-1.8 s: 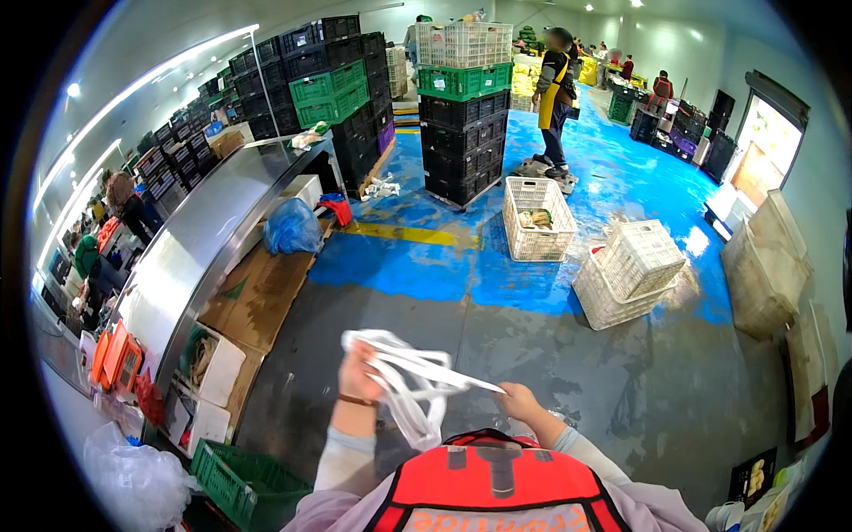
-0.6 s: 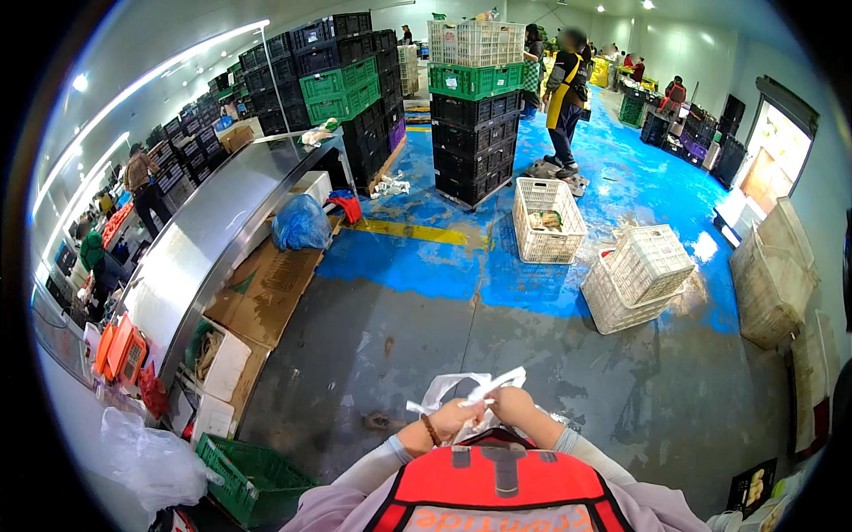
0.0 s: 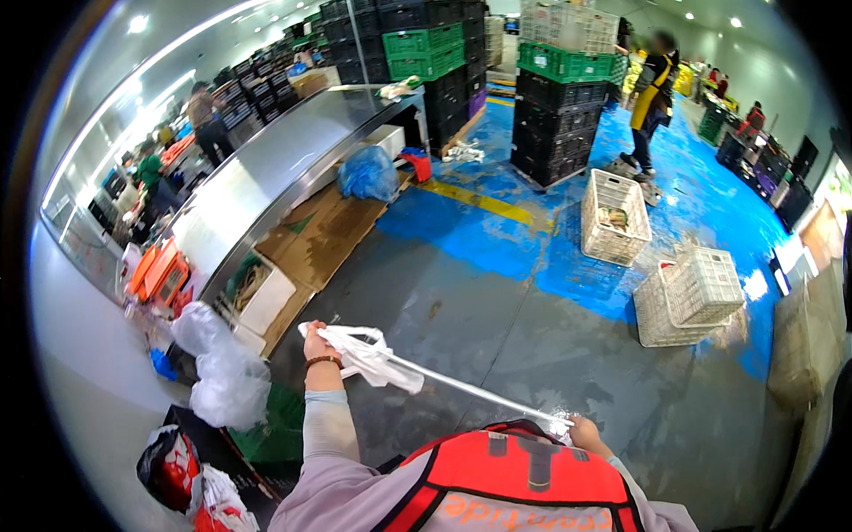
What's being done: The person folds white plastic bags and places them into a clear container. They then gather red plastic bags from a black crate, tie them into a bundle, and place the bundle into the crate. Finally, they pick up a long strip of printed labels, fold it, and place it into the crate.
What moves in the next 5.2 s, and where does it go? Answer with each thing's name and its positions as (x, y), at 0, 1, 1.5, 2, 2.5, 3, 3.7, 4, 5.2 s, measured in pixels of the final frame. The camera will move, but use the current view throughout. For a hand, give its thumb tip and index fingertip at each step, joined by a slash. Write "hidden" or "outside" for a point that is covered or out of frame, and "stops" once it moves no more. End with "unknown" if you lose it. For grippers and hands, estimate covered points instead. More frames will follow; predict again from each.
long white strip: (374, 359) (496, 350) (400, 305) (477, 327) (502, 362) (376, 329) (509, 383) (459, 339) (579, 417)
left hand: (305, 325)/(314, 324) (506, 329)/(510, 325) (329, 268)/(341, 264) (503, 352)/(506, 353) (478, 331)/(489, 339) (341, 294)/(346, 285) (525, 382)/(531, 385) (403, 316)/(418, 313) (582, 431)/(578, 400)
right hand: (572, 428)/(567, 422) (512, 312)/(512, 304) (595, 346)/(589, 334) (527, 361)/(527, 353) (540, 350)/(533, 338) (580, 373)/(575, 362) (534, 373)/(532, 363) (559, 376)/(555, 371) (589, 420)/(582, 395)

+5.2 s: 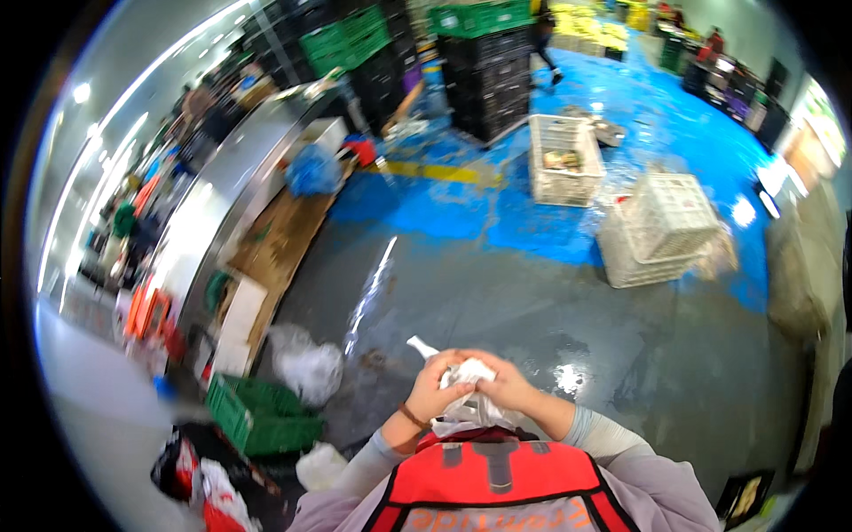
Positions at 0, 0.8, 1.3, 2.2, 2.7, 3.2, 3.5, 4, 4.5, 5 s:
long white strip: (465, 378) (270, 381) (246, 360) (289, 384) (275, 398) (292, 383) (282, 398) (257, 400) (235, 422) (229, 427)
left hand: (472, 393)/(464, 360) (281, 375)/(282, 368) (222, 353)/(227, 343) (295, 389)/(298, 390) (268, 396)/(271, 396) (293, 384)/(294, 382) (271, 404)/(275, 397) (258, 399)/(256, 405) (241, 421)/(230, 424) (244, 420)/(229, 427)
right hand: (476, 381)/(464, 354) (286, 404)/(276, 360) (272, 366)/(264, 355) (293, 378)/(294, 378) (292, 390)/(293, 391) (291, 385)/(291, 384) (291, 399)/(291, 401) (253, 398)/(259, 401) (265, 388)/(271, 391) (320, 365)/(320, 361)

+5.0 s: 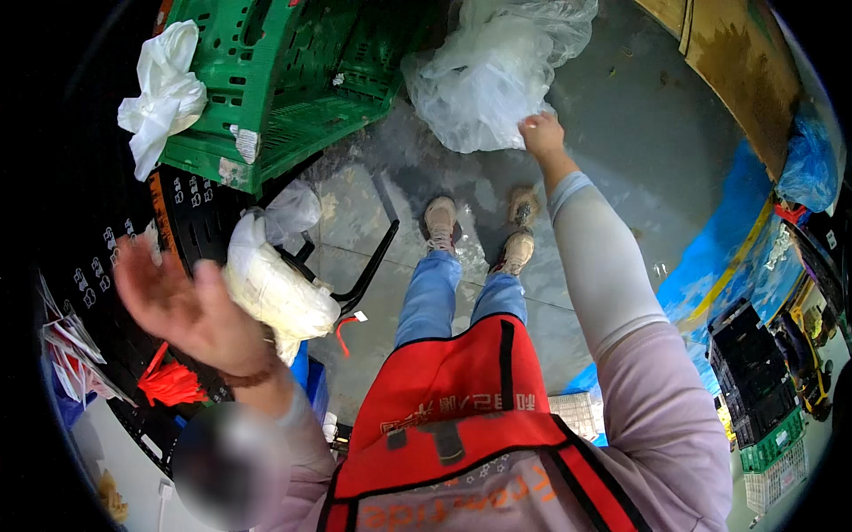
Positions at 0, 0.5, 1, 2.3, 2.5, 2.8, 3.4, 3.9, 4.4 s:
crumpled translucent plastic bag: (493, 73) (458, 145) (451, 318) (343, 508) (278, 493) (330, 484) (339, 484) (334, 514) (335, 502)
left hand: (219, 251)/(138, 243) (415, 260)/(422, 233) (482, 384)/(491, 338) outside outside/(261, 531) (306, 483)/(304, 479) (325, 483)/(324, 476) (336, 529)/(330, 521) (347, 512)/(342, 504)
right hand: (510, 131)/(517, 121) (463, 274)/(452, 247) (463, 401)/(444, 340) (262, 530)/(247, 519) (321, 499)/(313, 491) (358, 515)/(353, 510) (291, 517)/(281, 512) (335, 507)/(335, 503) (355, 512)/(351, 504)

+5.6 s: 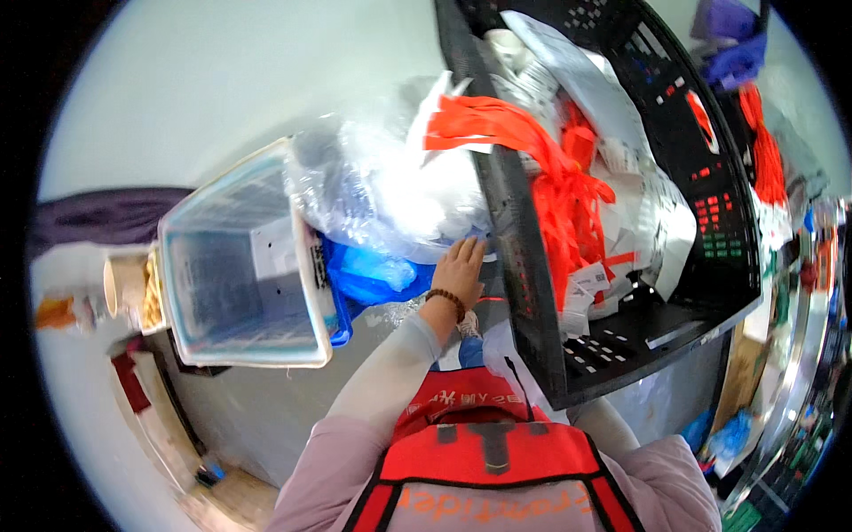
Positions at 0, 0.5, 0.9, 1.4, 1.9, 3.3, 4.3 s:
crumpled translucent plastic bag: (513, 359) (483, 342) (357, 260) (275, 206) (234, 186) (317, 145) hidden
large clear bag stuffed with plastic: (386, 180) (386, 168) (295, 156) (230, 170) (219, 177) (183, 192) (380, 153)
left hand: (477, 282)/(481, 245) (282, 160)/(293, 152) (92, 189)/(96, 172) (82, 311)/(80, 284) (93, 227)/(94, 204) (74, 305)/(66, 285) (381, 151)/(384, 140)
right hand: (534, 348)/(552, 337) (498, 344)/(521, 336) (385, 254)/(430, 215) (271, 210)/(267, 196) (239, 165)/(236, 136) (341, 94)/(344, 75) (440, 353)/(452, 332)

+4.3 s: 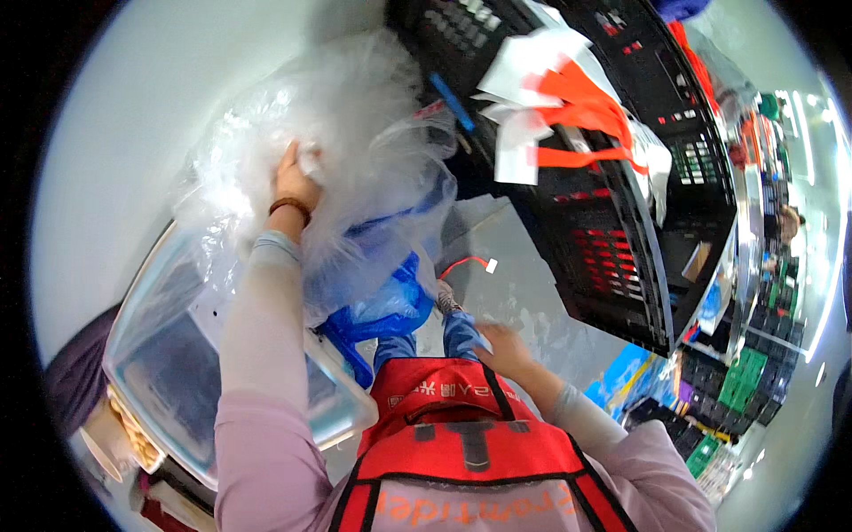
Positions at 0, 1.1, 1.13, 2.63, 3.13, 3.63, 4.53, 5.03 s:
large clear bag stuffed with plastic: (319, 166) (339, 172) stops
single red strap with white tag: (463, 262) (463, 262) (463, 262) hidden (430, 391) (505, 400) (635, 181) (700, 223)
left hand: (318, 164)/(315, 149) (431, 461)/(427, 457) (433, 466)/(430, 463) (419, 424)/(404, 423) (447, 385)/(446, 376) (521, 446)/(519, 439) (753, 230)/(722, 211) (657, 176)/(633, 192)
right hand: (479, 350)/(478, 325) (528, 444)/(524, 442) (530, 447)/(526, 446) (462, 266)/(460, 258) (465, 410)/(454, 399) (533, 461)/(522, 452) (790, 203)/(794, 212) (778, 255)/(781, 258)

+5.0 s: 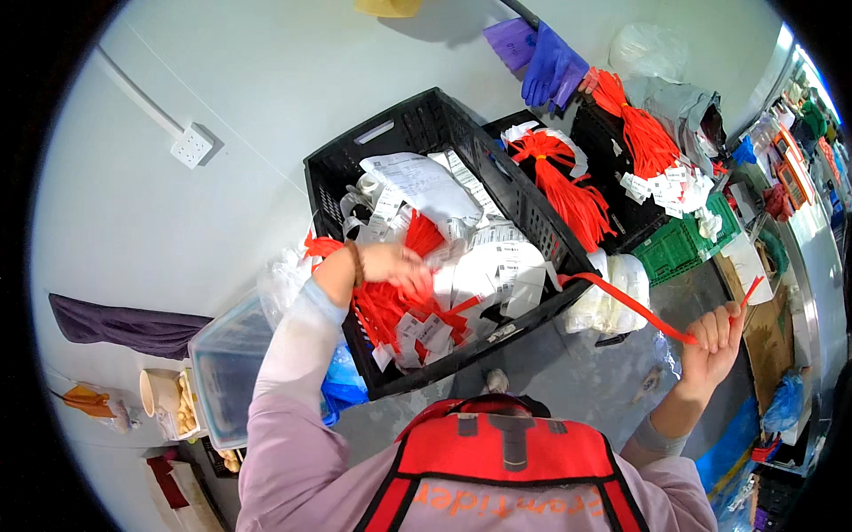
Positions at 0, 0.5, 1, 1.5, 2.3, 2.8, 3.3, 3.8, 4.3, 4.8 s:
single red strap with white tag: (639, 309) (630, 320) (623, 327) (450, 244) (450, 297) (474, 273) (452, 306) (451, 309) (493, 345) (655, 420)
bundle of red straps with yellow band: (397, 295) (401, 291) (320, 189) (387, 238) (404, 253) (429, 275) (421, 262) (422, 267) (404, 253) (292, 61)
left hand: (428, 269)/(425, 287) (407, 268)/(392, 253) (305, 157)/(317, 154) (360, 208)/(389, 196) (426, 291)/(438, 258) (436, 306)/(459, 301) (424, 297)/(453, 274) (430, 323)/(456, 283) (417, 285)/(429, 264) (246, 35)/outside
right hand: (745, 310)/(736, 312) (720, 301)/(708, 305) (708, 308)/(689, 312) (438, 326)/(415, 336) (441, 322)/(429, 333) (469, 302)/(452, 307) (449, 334)/(441, 345) (448, 335)/(438, 346) (500, 357)/(495, 348) (751, 463)/(753, 445)

